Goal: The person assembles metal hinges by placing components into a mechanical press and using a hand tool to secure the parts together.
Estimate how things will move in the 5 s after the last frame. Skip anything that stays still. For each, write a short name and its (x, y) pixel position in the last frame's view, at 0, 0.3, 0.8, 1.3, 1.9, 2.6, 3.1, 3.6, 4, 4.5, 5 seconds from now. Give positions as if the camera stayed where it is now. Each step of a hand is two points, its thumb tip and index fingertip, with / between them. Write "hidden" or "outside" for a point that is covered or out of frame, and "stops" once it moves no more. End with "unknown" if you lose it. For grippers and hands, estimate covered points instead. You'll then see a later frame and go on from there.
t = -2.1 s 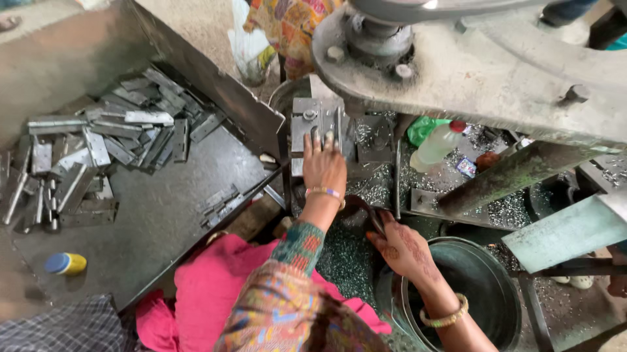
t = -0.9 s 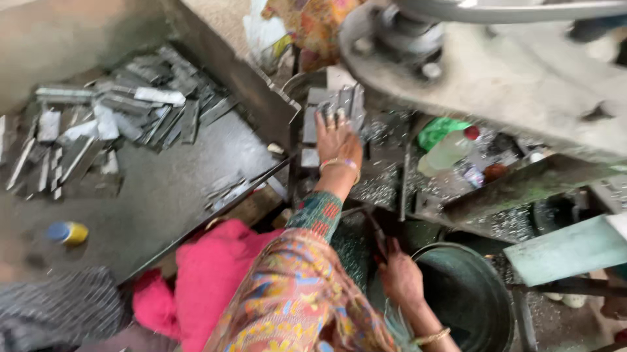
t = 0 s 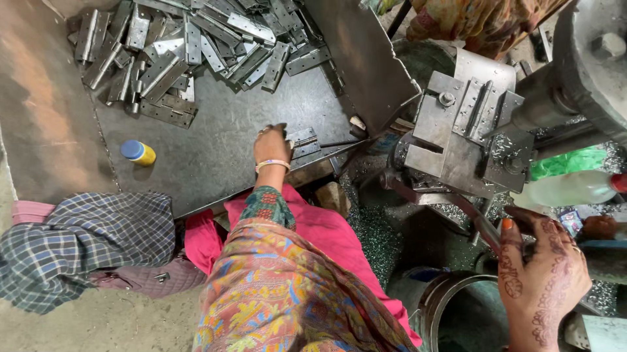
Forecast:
press lever handle: (482, 225) (479, 221) (486, 223) (508, 222) stops
steel hinge: (302, 143) (299, 146) (302, 150) (315, 151) (309, 136) (298, 143) (298, 133) (295, 134) (297, 133) (298, 134) (307, 132)
left hand: (285, 142)/(281, 125) (292, 159)/(279, 122) (295, 147)/(289, 139) (318, 165)/(314, 153) (302, 140)/(306, 131) (281, 130)/(307, 136) (291, 139)/(294, 128) (296, 141)/(307, 138) (299, 136)/(310, 132) (300, 135)/(311, 127) (310, 136)/(318, 128)
right hand: (509, 225)/(524, 222) (504, 219)/(514, 216) (510, 217)/(517, 214) (334, 178)/(330, 171) (319, 157)/(312, 142) (318, 150)/(312, 137) (321, 141)/(312, 119) (317, 147)/(309, 123) (318, 146)/(309, 123) (323, 147)/(313, 120) (325, 147)/(318, 123)

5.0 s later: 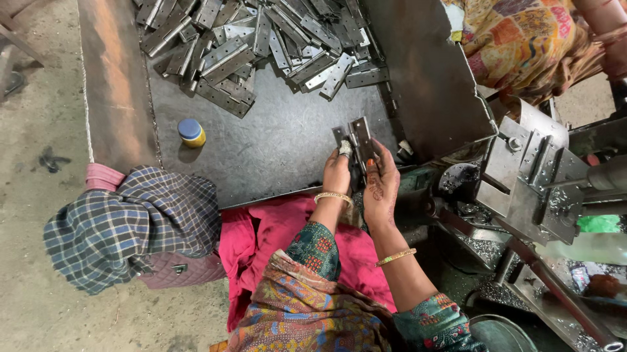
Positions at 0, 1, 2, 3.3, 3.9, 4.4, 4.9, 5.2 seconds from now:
steel hinge: (356, 147) (331, 152) (322, 151) (316, 148) (319, 160) (333, 176) (351, 195) (364, 214)
thin metal hinge pin: hidden (373, 156) (376, 135) (350, 177) (348, 196) (358, 211) hidden hidden
left hand: (345, 150)/(352, 145) (332, 147)/(336, 150) (317, 139)/(325, 141) (308, 140)/(320, 140) (309, 141)/(323, 152) (324, 159)/(335, 164) (350, 178)/(350, 184) (361, 190)/(360, 200)
right hand: (370, 166)/(369, 141) (376, 164)/(383, 151) (379, 139)/(380, 135) (354, 176)/(356, 163) (358, 214)/(357, 210) (360, 223)/(359, 225) (364, 227)/(369, 229) (379, 247)/(377, 246)

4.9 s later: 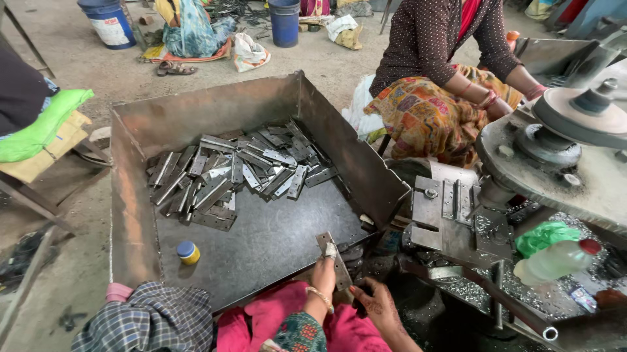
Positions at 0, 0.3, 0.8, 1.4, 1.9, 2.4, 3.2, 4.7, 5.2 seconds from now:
press lever handle: (493, 291) (493, 291) (493, 291) (493, 291) (493, 291) (451, 301) (455, 301) hidden hidden
steel hinge: (335, 264) (350, 277) (368, 295) (394, 320) (389, 320) (406, 243) (436, 242) (459, 228) (448, 222)
left hand: (330, 250)/(335, 257) (341, 257)/(347, 268) (370, 285)/(373, 285) (401, 330)/(397, 326) outside/(393, 316) (401, 270)/(406, 251) (436, 268)/(427, 251) (457, 271)/(454, 262) (455, 255)/(444, 231)
right hand: (350, 287)/(357, 289) (369, 302)/(370, 304) (378, 327)/(383, 303) (402, 332)/(398, 323) (413, 302)/(403, 296) (460, 316)/(461, 300) (450, 332)/(457, 289) (447, 307)/(450, 283) unknown

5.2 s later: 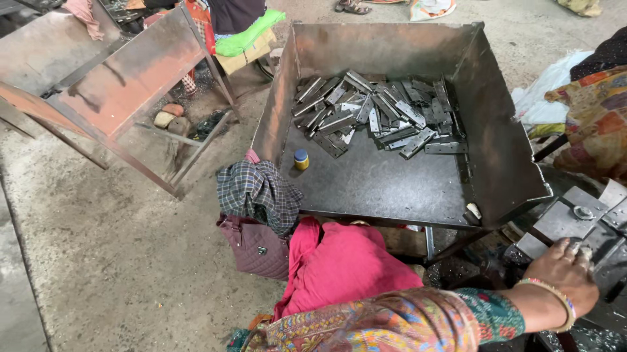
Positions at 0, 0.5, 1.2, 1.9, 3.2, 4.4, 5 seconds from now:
press lever handle: hidden hidden outside outside outside (571, 351) (567, 342)
steel hinge: (600, 250) (597, 243) (583, 249) (583, 254) (598, 226) (584, 276) (570, 258)
left hand: (587, 291)/(586, 259) (555, 303)/(554, 285) (562, 278)/(558, 255) (555, 279)/(556, 264) (585, 252)/(591, 228) (565, 312)/(563, 282) (567, 294)/(565, 258)

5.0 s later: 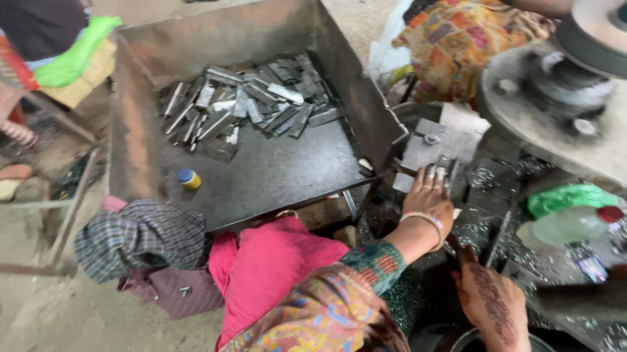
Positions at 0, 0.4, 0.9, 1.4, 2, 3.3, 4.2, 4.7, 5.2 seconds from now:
press lever handle: (460, 250) (459, 255) (461, 262) (460, 262) (460, 275) (451, 287) hidden hidden (461, 238)
steel hinge: (448, 176) (449, 180) (453, 172) (457, 161) (465, 152) (463, 143) hidden hidden hidden
steel hinge: hidden hidden hidden hidden hidden hidden (288, 115) (283, 116) (289, 175)
shiny steel hinge: hidden hidden hidden hidden hidden hidden (297, 120) (303, 112) (315, 169)
dark steel hinge: hidden hidden hidden hidden hidden hidden (311, 117) (306, 112) (319, 173)
left hand: (454, 208)/(445, 177) (450, 206)/(439, 184) (452, 207)/(442, 187) (447, 197)/(447, 180) (456, 185)/(453, 173) (459, 175)/(456, 156) (319, 146)/(297, 131) (307, 126)/(297, 109) (311, 180)/(309, 170)
right hand: (458, 274)/(466, 251) (457, 276)/(468, 250) (457, 293)/(471, 267) (455, 293)/(470, 266) (458, 293)/(475, 269) (443, 309)/(455, 294) unknown

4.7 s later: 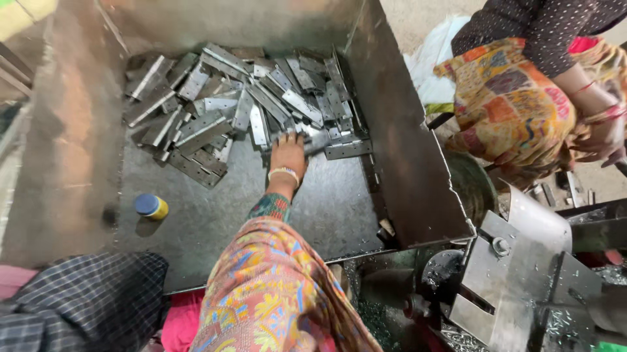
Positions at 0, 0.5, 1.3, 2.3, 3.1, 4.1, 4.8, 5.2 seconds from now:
press lever handle: hidden (471, 343) outside outside outside outside outside outside
steel hinge: (286, 143) (280, 222) (254, 229) (398, 264) (527, 306) (547, 280) (529, 252) (544, 335)
shiny steel hinge: (308, 139) (308, 220) (312, 226) stops
dark steel hinge: (315, 146) (319, 231) (324, 255) stops
left hand: (310, 160)/(302, 136) (304, 229)/(303, 216) (273, 220)/(253, 208) (367, 273)/(366, 259) (482, 325)/(477, 310) (508, 302)/(506, 280) (490, 276)/(497, 255) (497, 350)/(505, 324)

